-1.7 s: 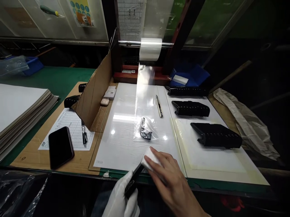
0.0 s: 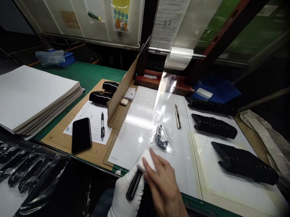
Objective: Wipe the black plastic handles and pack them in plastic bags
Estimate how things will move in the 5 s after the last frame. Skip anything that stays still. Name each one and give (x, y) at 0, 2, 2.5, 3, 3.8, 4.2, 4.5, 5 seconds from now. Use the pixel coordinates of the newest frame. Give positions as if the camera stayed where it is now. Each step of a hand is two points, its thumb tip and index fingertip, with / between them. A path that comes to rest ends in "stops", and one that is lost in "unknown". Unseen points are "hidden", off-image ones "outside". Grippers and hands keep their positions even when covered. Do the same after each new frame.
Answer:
black curved plastic handle: (159, 138) (159, 138) (159, 138) (159, 138) (159, 138) (159, 146) (164, 154) (164, 162)
black curved plastic handle: (135, 184) hidden outside (192, 179) (169, 125) (171, 134) (175, 142) (171, 145)
white wiping sponge: (147, 160) (136, 126) stops
clear plastic film wrap: (161, 137) (161, 137) (161, 137) (161, 137) (164, 138) (164, 144) (170, 153) (172, 158)

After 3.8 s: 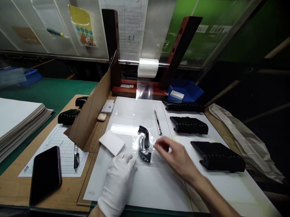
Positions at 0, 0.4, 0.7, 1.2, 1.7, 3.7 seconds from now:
black curved plastic handle: (141, 151) (142, 159) (146, 169) (148, 177) (145, 172) (144, 172)
black curved plastic handle: (146, 135) (150, 144) (153, 154) (152, 156) (150, 150) (150, 149)
cream utility knife: (158, 122) (158, 122) (158, 122) (159, 121) (147, 114) (166, 129)
clear plastic film wrap: (146, 149) (147, 155) (152, 166) (155, 170) (148, 168) (148, 165)
left hand: (133, 162)/(134, 160) (131, 167)/(134, 173) (148, 177)/(149, 173) (153, 161)/(156, 144) (140, 121)/(140, 105) unknown
right hand: (154, 143)/(154, 145) (157, 174)/(156, 179) (164, 161)/(162, 162) (155, 118)/(158, 116) (148, 114)/(146, 113) (163, 169)/(158, 170)

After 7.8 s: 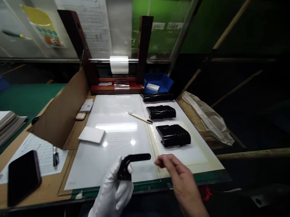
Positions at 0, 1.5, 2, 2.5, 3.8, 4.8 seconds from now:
black curved plastic handle: (130, 160) hidden (96, 185) outside (82, 201) (84, 211)
white wiping sponge: (92, 134) (95, 194) (83, 216) (97, 194) (103, 174) (117, 197)
right hand: (174, 151)/(168, 154) (88, 195)/(78, 176) (86, 204)/(77, 189) (92, 200)/(80, 191) (98, 190)/(77, 189) (102, 192)/(100, 184)

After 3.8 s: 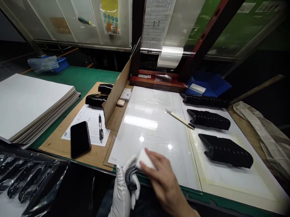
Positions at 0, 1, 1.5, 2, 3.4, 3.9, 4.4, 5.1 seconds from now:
black curved plastic handle: (130, 175) (143, 188) (142, 185) (139, 170) hidden (132, 181) (129, 182) (126, 183)
white wiping sponge: (145, 160) (162, 188) (151, 179) (156, 159) (167, 179) (145, 167) (140, 161) (142, 159)
left hand: (122, 161)/(133, 156) (139, 172)/(142, 168) (137, 167)/(141, 163) (133, 163)/(141, 176) unknown
right hand: (149, 174)/(135, 166) (162, 180)/(153, 170) (161, 183)/(152, 172) (152, 174)/(147, 159) (174, 172)/(160, 160) (145, 185)/(137, 173) (141, 177)/(132, 166) (139, 161)/(134, 149)

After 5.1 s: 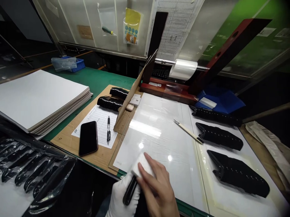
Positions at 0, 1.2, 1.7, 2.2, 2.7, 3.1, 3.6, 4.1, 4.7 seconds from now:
black curved plastic handle: (130, 190) hidden outside (175, 175) (139, 159) (144, 155) (165, 148) (173, 147) (165, 144)
white wiping sponge: (144, 167) (129, 126) stops
clear plastic film wrap: hidden hidden hidden hidden hidden hidden (162, 159) (173, 160) (166, 144)

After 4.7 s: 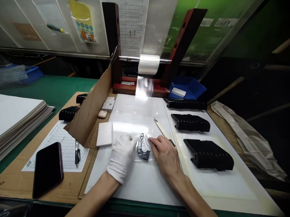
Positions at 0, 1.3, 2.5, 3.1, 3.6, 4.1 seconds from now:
black curved plastic handle: hidden (106, 205) outside (131, 201) outside outside
white wiping sponge: (105, 134) (105, 134) (141, 195) outside (140, 192) (132, 190)
left hand: (132, 138)/(134, 136) (102, 209)/(108, 215) outside/(132, 206) outside/(127, 203) outside/(127, 202) (105, 205)/(125, 193)
right hand: (153, 141)/(149, 141) (130, 188)/(128, 186) outside/(129, 205) outside/(124, 215) outside/(128, 205) outside/(119, 206)

